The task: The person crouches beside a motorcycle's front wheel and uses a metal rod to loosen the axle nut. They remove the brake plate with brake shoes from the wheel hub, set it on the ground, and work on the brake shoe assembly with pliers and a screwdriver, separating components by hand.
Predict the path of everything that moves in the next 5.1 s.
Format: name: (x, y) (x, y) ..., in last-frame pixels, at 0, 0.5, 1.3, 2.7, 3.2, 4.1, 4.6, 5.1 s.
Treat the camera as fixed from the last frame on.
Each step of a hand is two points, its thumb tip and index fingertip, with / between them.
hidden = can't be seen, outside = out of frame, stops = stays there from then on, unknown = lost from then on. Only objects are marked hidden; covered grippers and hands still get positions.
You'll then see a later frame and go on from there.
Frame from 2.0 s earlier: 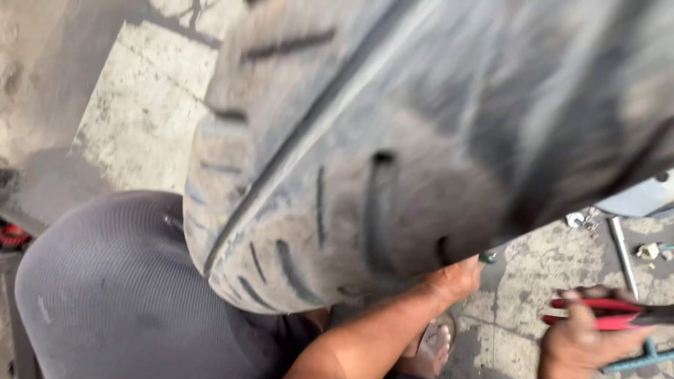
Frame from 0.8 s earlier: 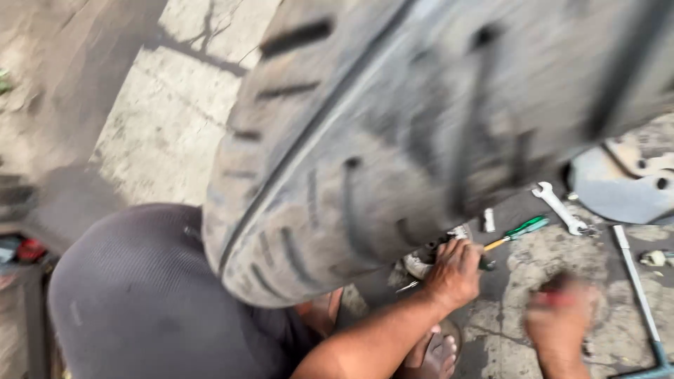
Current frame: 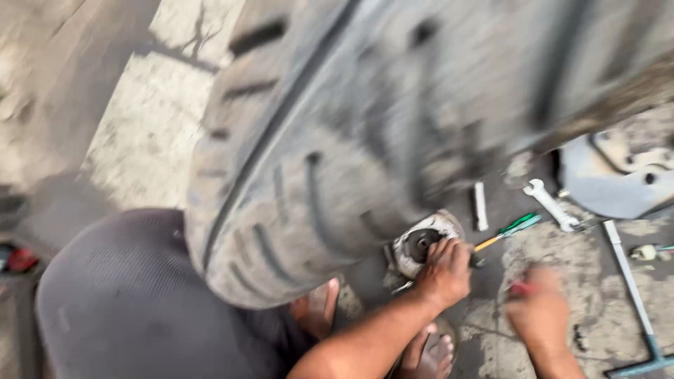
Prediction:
red-handled pliers: (523, 286) (601, 295) (566, 287) (505, 273) (583, 287) (593, 279) (618, 290) (529, 287)
dark green-handled screwdriver: (476, 261) (478, 264) (481, 263) (477, 267) (481, 258) (491, 260) (486, 266) (548, 341)
left hand: (467, 269)/(470, 250) (468, 276)/(472, 258) (472, 274)/(475, 256) (472, 274)/(472, 253) (476, 272)/(478, 249) (476, 277)/(478, 259) (487, 271)/(487, 250) (537, 341)/(543, 323)
right hand: (515, 294)/(530, 279) (537, 294)/(555, 281) (536, 297)/(559, 284) (518, 306)/(529, 283) (545, 295)/(567, 285) (560, 284)/(582, 270) (571, 295)/(598, 292) (529, 319)/(542, 314)

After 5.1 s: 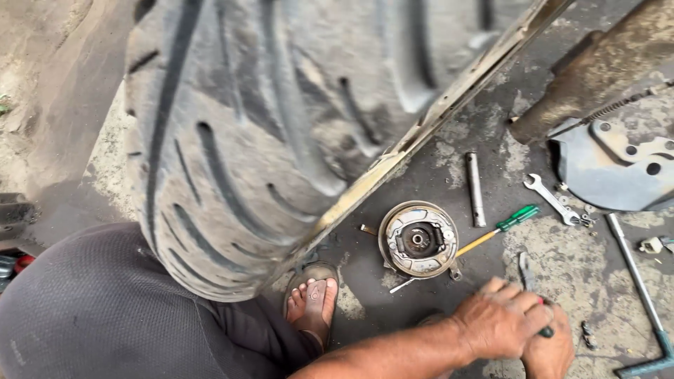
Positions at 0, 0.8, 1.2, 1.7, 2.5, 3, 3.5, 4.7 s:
red-handled pliers: (529, 282) (537, 323) stops
dark green-handled screwdriver: (543, 330) (510, 304) (485, 306) (519, 329) outside (590, 319) (570, 328) (525, 320)
round brake plate with brake shoes: (418, 239) (418, 239) (435, 271) (483, 304) outside (532, 310) (480, 291) (482, 292)
left hand: (532, 331)/(538, 312) (486, 240)/(474, 197) (438, 264)/(436, 222) (467, 294)/(476, 249) outside (543, 302)/(521, 254) (491, 275)/(453, 229) (495, 265)/(452, 232)
right hand: (529, 314)/(542, 308) (497, 304)/(502, 294) (470, 304)/(476, 302) (485, 325)/(501, 315) outside (566, 316)/(565, 301) (568, 329)/(582, 321) (511, 314)/(533, 313)

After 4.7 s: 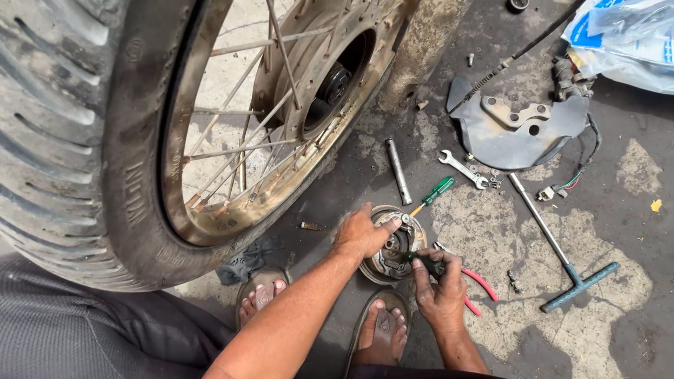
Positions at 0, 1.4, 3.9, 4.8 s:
round brake plate with brake shoes: (391, 246) (390, 239) (415, 267) (408, 261)
left hand: (399, 222)/(366, 205) (405, 229)/(374, 204) (414, 251)/(393, 216) (410, 241)/(385, 215)
right hand: (417, 261)/(432, 256) (407, 252)/(422, 247) unknown

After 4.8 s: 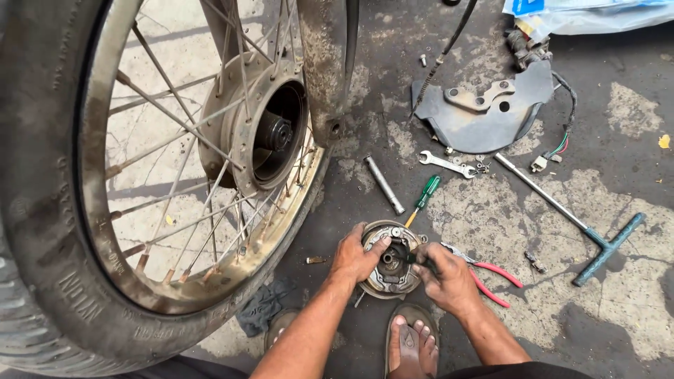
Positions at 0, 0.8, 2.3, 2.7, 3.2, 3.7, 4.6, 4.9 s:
dark green-handled screwdriver: (413, 258) (408, 264) (407, 259) (405, 278) (390, 270) (384, 266) (391, 278) (389, 264)
round brake plate with brake shoes: (388, 259) (391, 264) (387, 263) (382, 260) (376, 256) stops
right hand: (413, 263)/(422, 256) (415, 280)/(413, 271) (416, 270)/(415, 265) (407, 278)/(410, 273) (393, 274)/(396, 270) (385, 277)/(389, 270) (385, 277)/(392, 278) (389, 273)/(396, 274)

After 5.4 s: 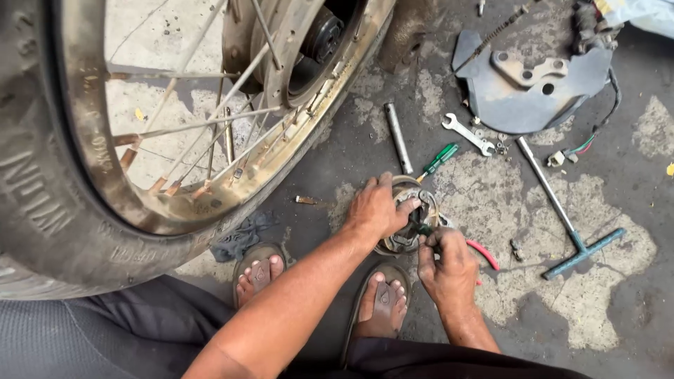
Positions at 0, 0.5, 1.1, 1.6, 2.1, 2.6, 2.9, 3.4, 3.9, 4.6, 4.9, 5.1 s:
dark green-handled screwdriver: (425, 231) (433, 239) (423, 245) (414, 249) (413, 246) (422, 249) (430, 250) (427, 246) (426, 244) (414, 254) (430, 234) (428, 235)
left hand: (415, 204)/(385, 173) (417, 208)/(387, 175) (415, 209)/(389, 177) (412, 206)/(388, 176) (411, 209)/(385, 180) (411, 211)/(386, 182) (410, 211)/(385, 183) (411, 210)/(384, 181) (409, 211)/(383, 181) (409, 221)/(388, 182) stops
right hand: (426, 237)/(437, 239) (425, 239)/(437, 241) (422, 253)/(430, 253) (408, 260)/(414, 254) (407, 261)/(417, 257) (424, 255)/(434, 255) (429, 272)/(427, 263) (431, 273)/(428, 261) (432, 255)/(432, 251) (410, 257)/(417, 258) (425, 235)/(431, 236) (417, 240)/(423, 240)

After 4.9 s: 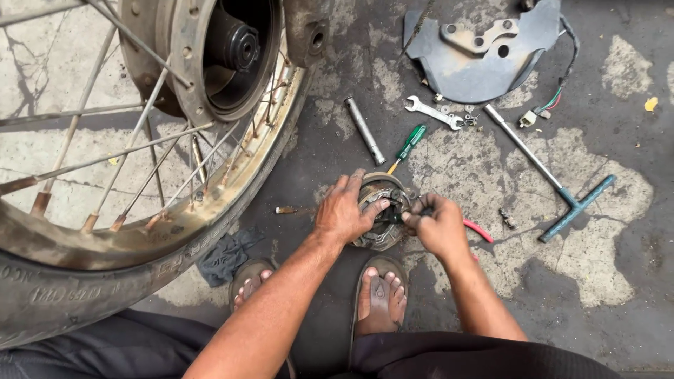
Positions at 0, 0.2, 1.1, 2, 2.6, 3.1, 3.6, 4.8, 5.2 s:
dark green-handled screwdriver: (412, 213) (409, 215) (409, 228) (409, 223) (413, 222) (410, 224) (410, 231) (475, 258) (475, 258)
round brake plate with brake shoes: (379, 212) (379, 209) (380, 212) (380, 209) (380, 209) (379, 206) (381, 208) (510, 177) (511, 181)
left hand: (387, 204)/(359, 170) (386, 203)/(357, 170) (387, 201)/(360, 167) (387, 203)/(360, 169) (388, 203)/(360, 169) (386, 201)/(358, 167) (388, 201)/(359, 167) (445, 178)/(470, 122) (452, 175)/(476, 161)
right hand: (407, 215)/(413, 215) (399, 221)/(405, 220) (406, 224)/(415, 225) (405, 223)/(413, 226) (404, 220)/(412, 221) (407, 224)/(415, 227) (409, 232)/(420, 235) (507, 215)/(559, 182) (528, 198)/(548, 185)

